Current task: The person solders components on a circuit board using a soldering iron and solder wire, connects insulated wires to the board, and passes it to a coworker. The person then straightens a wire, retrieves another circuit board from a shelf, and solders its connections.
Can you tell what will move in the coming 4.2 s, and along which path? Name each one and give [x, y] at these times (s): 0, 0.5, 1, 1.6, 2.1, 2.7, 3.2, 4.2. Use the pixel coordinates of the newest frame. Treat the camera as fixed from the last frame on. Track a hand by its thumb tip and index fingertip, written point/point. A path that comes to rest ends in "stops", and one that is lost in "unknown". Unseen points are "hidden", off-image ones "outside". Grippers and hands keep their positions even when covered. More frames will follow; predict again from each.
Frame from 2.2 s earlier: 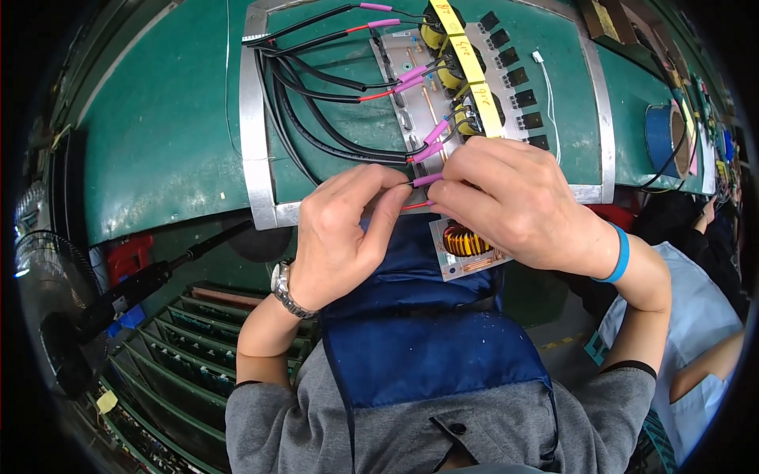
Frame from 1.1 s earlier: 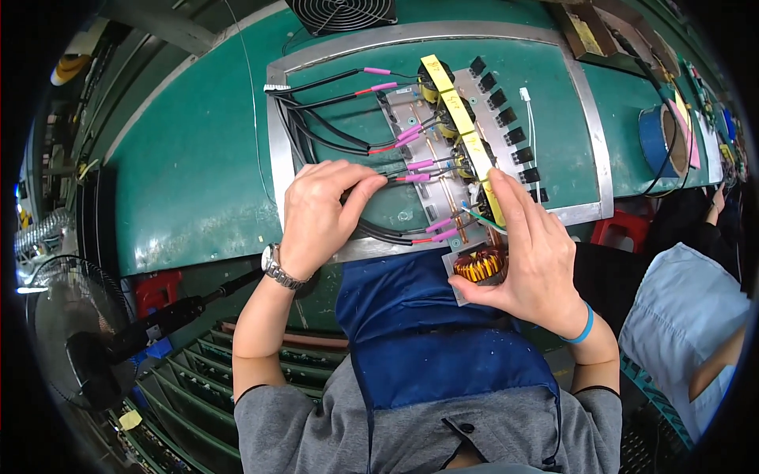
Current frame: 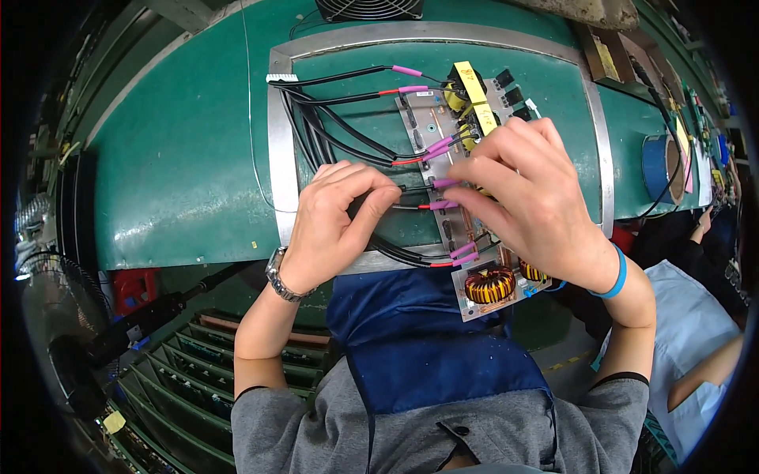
circuit board with yellow transformers and black cables: [472, 186] [485, 189] [479, 190] [495, 189] [703, 254] hidden [709, 158] [696, 165]
left hand: [391, 194]/[386, 195] [387, 184]/[381, 169] [382, 154]/[373, 136] [243, 131]/[253, 121] [187, 234]/[177, 224] [206, 236]/[194, 229] [181, 247]/[196, 234] [198, 213]/[213, 204]
right hand: [462, 201]/[464, 182] [489, 232]/[515, 152] [486, 247]/[520, 154] [493, 232]/[526, 209] [691, 272]/[698, 274] unknown

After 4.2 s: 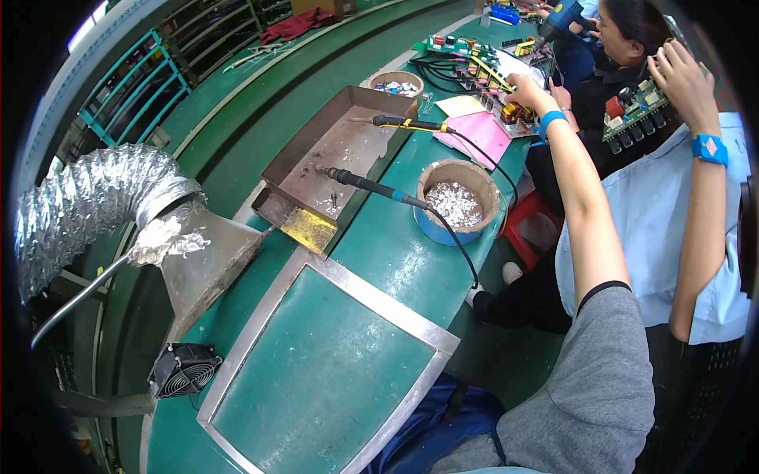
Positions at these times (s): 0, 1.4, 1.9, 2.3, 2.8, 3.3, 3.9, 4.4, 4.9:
thin silver solder wire: hidden hidden hidden [206, 425] [208, 426] [208, 456] stops
left hand: outside outside outside [268, 442]/[263, 437] [276, 438]/[265, 432] [256, 434]/[254, 432] [255, 434]/[252, 431] [252, 428]/[248, 423] [251, 429]/[247, 424]
right hand: [505, 97]/[509, 85] [268, 442]/[288, 427] [278, 450]/[289, 437] [273, 444]/[273, 430] [279, 432]/[279, 429] [274, 411]/[268, 408] [273, 410]/[265, 409] [263, 397]/[257, 396] [263, 403]/[262, 402]

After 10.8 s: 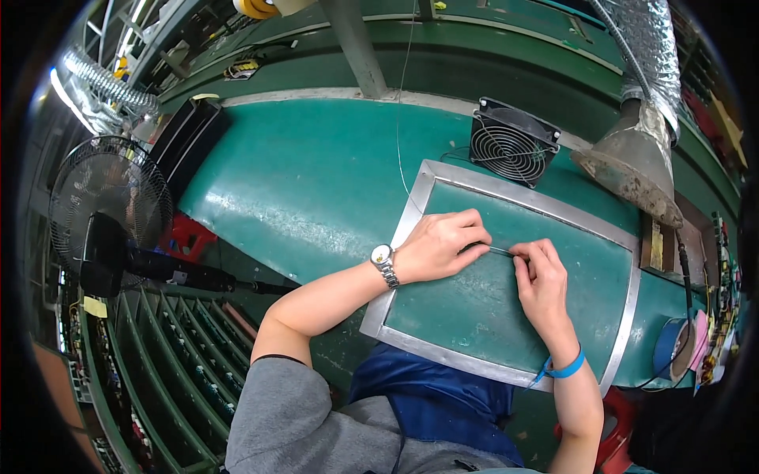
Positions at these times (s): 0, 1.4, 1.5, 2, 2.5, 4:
thin silver solder wire: [417, 207] [421, 195] [422, 195] [421, 193] stops
left hand: [483, 248]/[484, 242] [465, 238]/[467, 234] stops
right hand: [522, 259]/[516, 251] [496, 251]/[500, 250] stops

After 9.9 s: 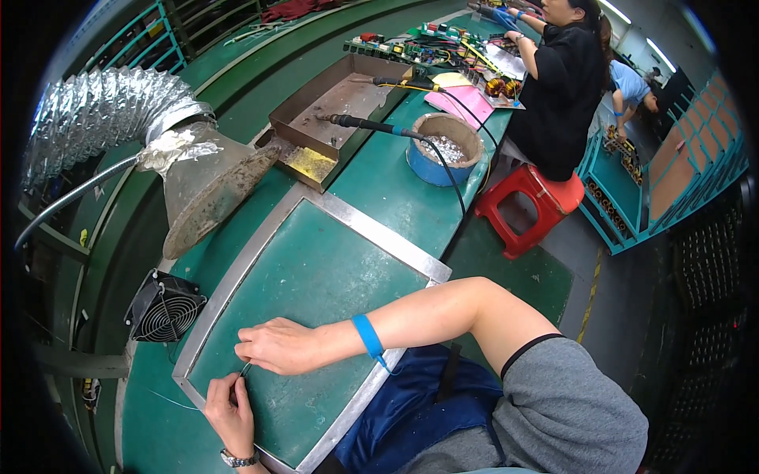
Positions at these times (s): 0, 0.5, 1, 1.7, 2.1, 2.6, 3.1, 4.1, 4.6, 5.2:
thin silver solder wire: [190, 408] [212, 390] [231, 373] [251, 370] [253, 371] [248, 373] [247, 374] [223, 373] [218, 379] [216, 379]
circuit board with yellow transformers and black cables: hidden hidden [87, 388] [93, 368] [100, 359] [101, 348] [98, 343] [123, 407] [124, 414] [159, 443]
left hand: [238, 380]/[236, 378] [170, 390]/[165, 388] [109, 392]/[111, 395] [97, 372]/[98, 370] [97, 344]/[95, 336] [99, 386]/[91, 370] [98, 383]/[95, 364] [136, 440]/[133, 435] [143, 446]/[132, 436] [178, 450]/[167, 452]
right hand: [255, 362]/[255, 357] [265, 342]/[260, 338] [270, 343]/[276, 338] [286, 341]/[289, 340] [291, 343]/[293, 340] [287, 345]/[290, 343] [286, 345]/[289, 343] [270, 343]/[277, 338] [266, 348]/[274, 341] [267, 349]/[273, 342]

